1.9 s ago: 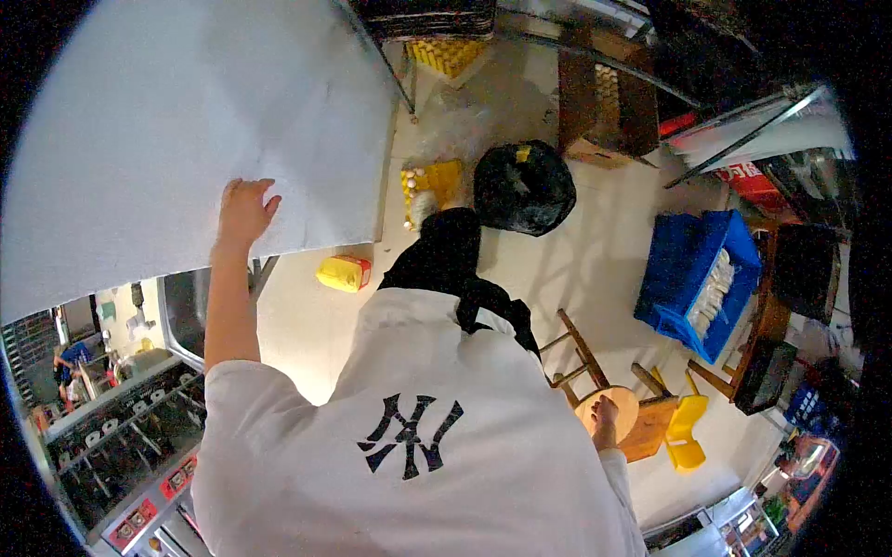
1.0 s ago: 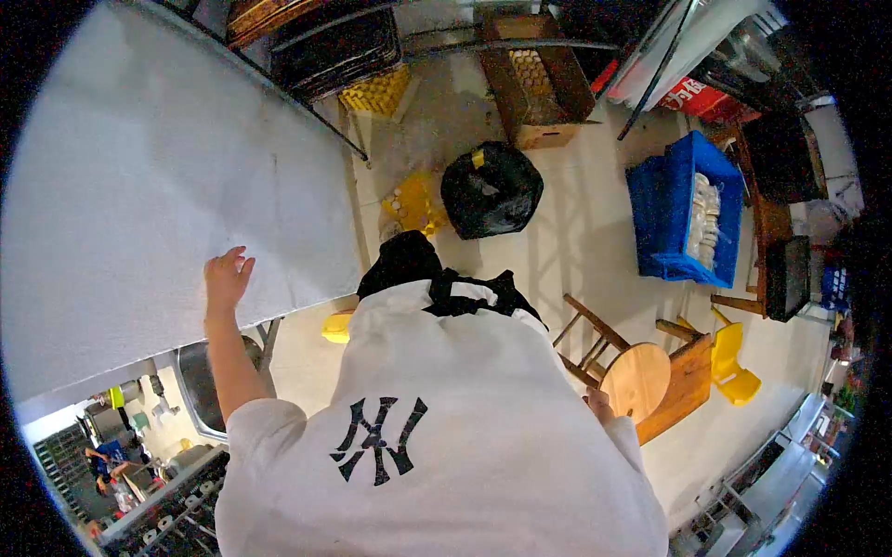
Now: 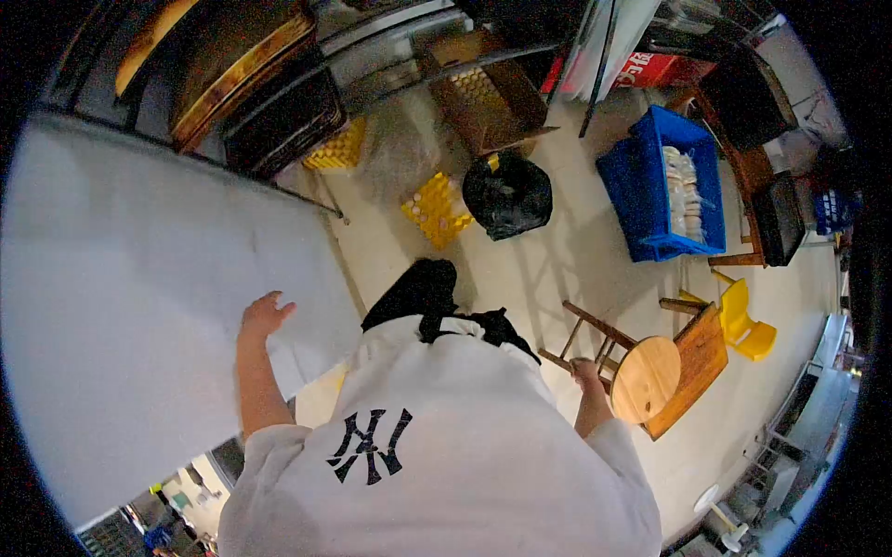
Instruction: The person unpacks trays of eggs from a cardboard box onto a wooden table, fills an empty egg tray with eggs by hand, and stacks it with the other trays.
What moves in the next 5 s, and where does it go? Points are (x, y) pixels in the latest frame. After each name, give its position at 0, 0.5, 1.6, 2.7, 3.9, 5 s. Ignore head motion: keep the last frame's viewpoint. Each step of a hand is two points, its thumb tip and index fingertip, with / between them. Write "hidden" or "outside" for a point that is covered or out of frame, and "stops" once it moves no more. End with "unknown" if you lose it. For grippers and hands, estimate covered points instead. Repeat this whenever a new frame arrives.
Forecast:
open cardboard box: (484, 95) (484, 95) (484, 95) (484, 95) (484, 95) (493, 126)
left hand: (288, 307)/(270, 292) (318, 227)/(313, 213) (388, 232)/(386, 216) (461, 238)/(464, 231) (461, 266)/(461, 272) (496, 176)/(498, 165)
right hand: (569, 362)/(570, 365) (536, 300)/(545, 295) (535, 251)/(538, 246) (563, 235)/(556, 231) (582, 258)/(579, 260) (525, 178)/(524, 178)

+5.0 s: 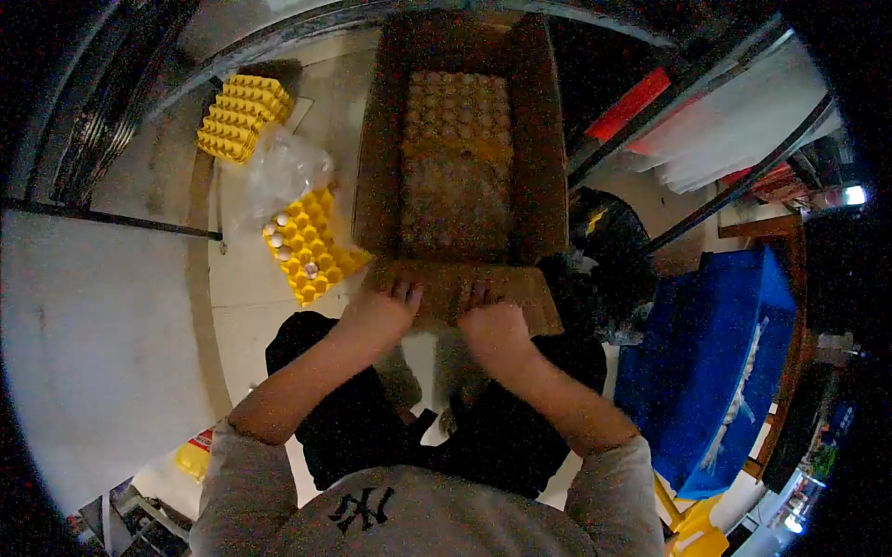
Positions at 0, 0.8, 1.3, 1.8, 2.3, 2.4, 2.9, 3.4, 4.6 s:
open cardboard box: (460, 167) (460, 230) (458, 258) (450, 250) (395, 305) (388, 319) (388, 337) stops
full yellow egg tray: (457, 111) (457, 111) (457, 111) (457, 111) (457, 111) (457, 111) (457, 111) (422, 278) (443, 292)
left hand: (405, 308)/(421, 280) (425, 341)/(422, 334) (474, 298)/(470, 283) (502, 418)/(498, 394) (290, 439)/(292, 420) (265, 434)/(263, 416) (347, 332)/(353, 331) (384, 296)/(393, 301) (393, 309)/(401, 327)
right hand: (477, 332)/(476, 329) (480, 415)/(481, 409) (524, 147)/(533, 103) (545, 173)/(555, 167) (495, 326)/(491, 323) (473, 363)/(476, 365) (424, 232)/(432, 243) (461, 236)/(469, 242) (468, 234)/(469, 241)

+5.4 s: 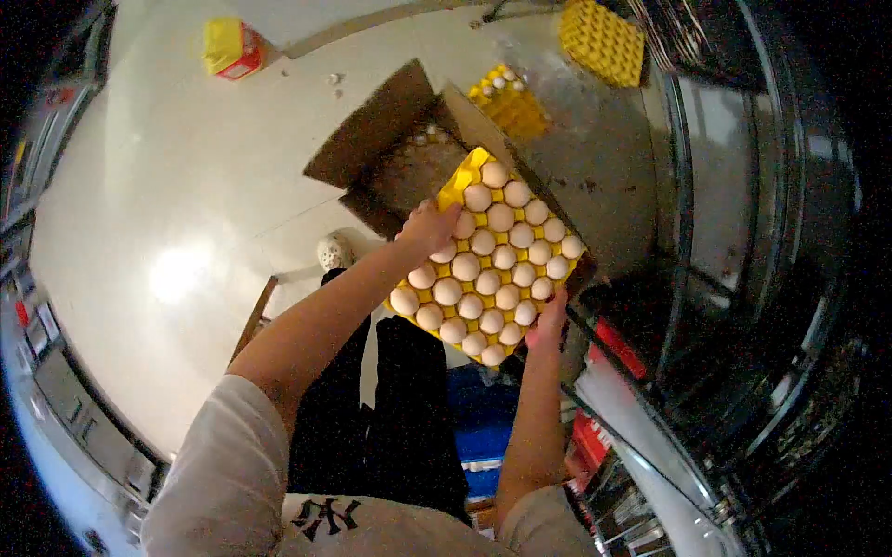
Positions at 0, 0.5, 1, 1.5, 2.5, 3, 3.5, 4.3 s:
full yellow egg tray: (485, 258) (474, 272) (499, 241) (505, 230) (464, 210) (458, 203) (464, 204) (669, 225)
left hand: (459, 221)/(437, 211) (407, 291)/(416, 285) (441, 273)/(442, 274) (441, 265)/(450, 264) (416, 249)/(419, 245) (420, 256)/(422, 248) (422, 259)/(425, 249) (487, 288)/(474, 290)
right hand: (563, 282)/(543, 270) (529, 235)/(518, 236) (524, 193)/(521, 198) (516, 175)/(515, 178) (486, 151)/(478, 161) (478, 141)/(474, 149) (484, 143)/(481, 149) (616, 218)/(611, 210)

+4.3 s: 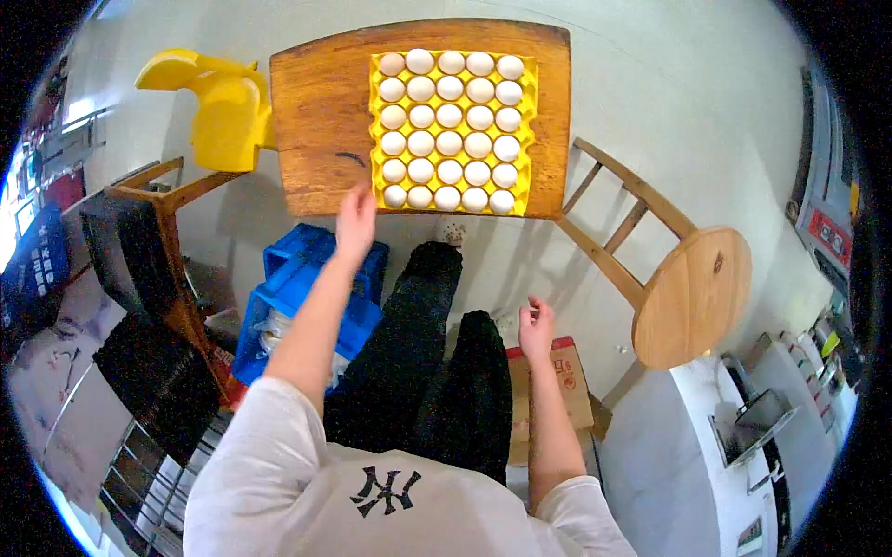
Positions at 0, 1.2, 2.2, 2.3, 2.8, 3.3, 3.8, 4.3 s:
open cardboard box: (557, 401) (557, 401) (539, 454) (540, 442) (544, 431) (540, 429) (541, 413) (539, 402)
clear plastic sheet: hidden hidden (550, 408) (550, 409) (520, 399) (497, 403) hidden hidden
left hand: (373, 198)/(365, 187) (425, 279)/(435, 248) (521, 424)/(527, 423) (519, 419)/(524, 416) (516, 426)/(520, 425) (516, 426)/(519, 425) stops
right hand: (525, 306)/(532, 297) (481, 373)/(482, 370) (515, 412)/(517, 418) (529, 404)/(533, 415) (515, 389)/(520, 395) (489, 393)/(491, 395) (532, 379)/(529, 377) (535, 383)/(533, 381)

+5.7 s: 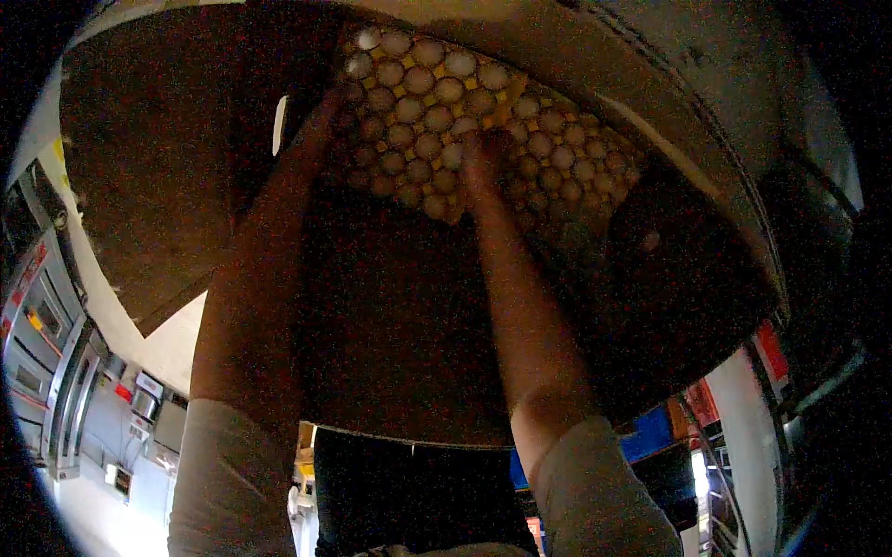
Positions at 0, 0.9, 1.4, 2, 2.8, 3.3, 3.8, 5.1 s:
full yellow egg tray: (415, 123) (337, 160) (373, 168) (390, 177) (403, 217) (395, 264) (448, 313) (567, 379)
left hand: (356, 103)/(351, 97) (424, 191)/(406, 168) (306, 154)/(292, 138) (312, 155)/(300, 131) (344, 185)/(314, 190) (350, 307)/(359, 310) (418, 346)/(429, 332) (510, 342)/(509, 311)
right hand: (457, 136)/(476, 127) (495, 242)/(522, 217) (423, 188)/(447, 171) (459, 176)/(490, 168) (488, 199)/(511, 190) (513, 184)/(532, 150) (528, 163)/(519, 115) (683, 278)/(671, 212)

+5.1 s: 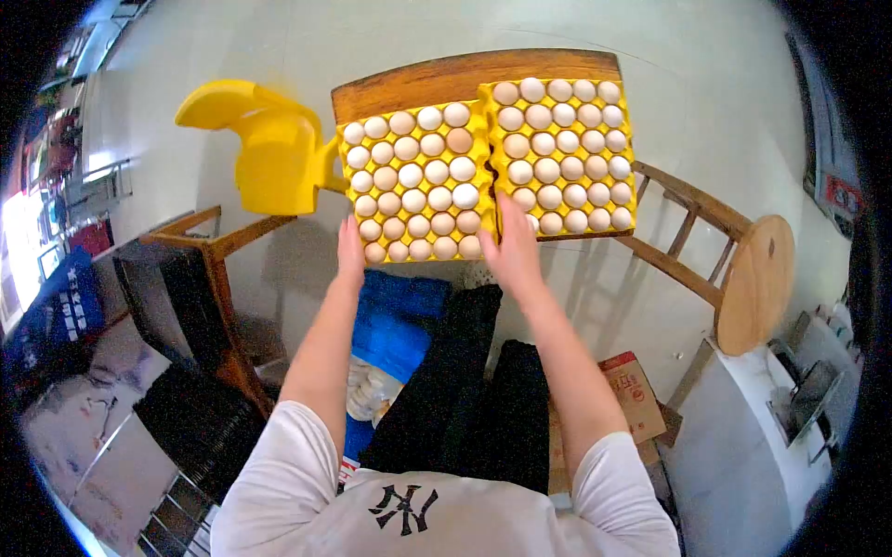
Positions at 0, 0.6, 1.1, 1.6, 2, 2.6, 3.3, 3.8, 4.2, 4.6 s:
full yellow egg tray: (415, 184) (398, 27) stops
full yellow egg tray: (432, 52) (432, 52) (432, 52) (432, 52) (623, 388) (620, 372) (623, 396) (624, 404) (612, 422) (613, 419)
left hand: (348, 217)/(358, 215) (521, 375)/(523, 350) (641, 450)/(643, 438) (632, 401)/(627, 390) (626, 376)/(619, 368) (624, 364)/(614, 360) (633, 385)/(623, 381) (639, 395)/(627, 386) (627, 417)/(615, 409) (620, 412)/(610, 406)
right hand: (485, 231)/(506, 195) (577, 425)/(580, 420) (589, 482)/(589, 477) (595, 453)/(590, 448) (610, 412)/(606, 409) (619, 386)/(615, 388) (632, 411)/(627, 405) (629, 417)/(622, 413) (615, 432)/(609, 423) (618, 440)/(614, 430)

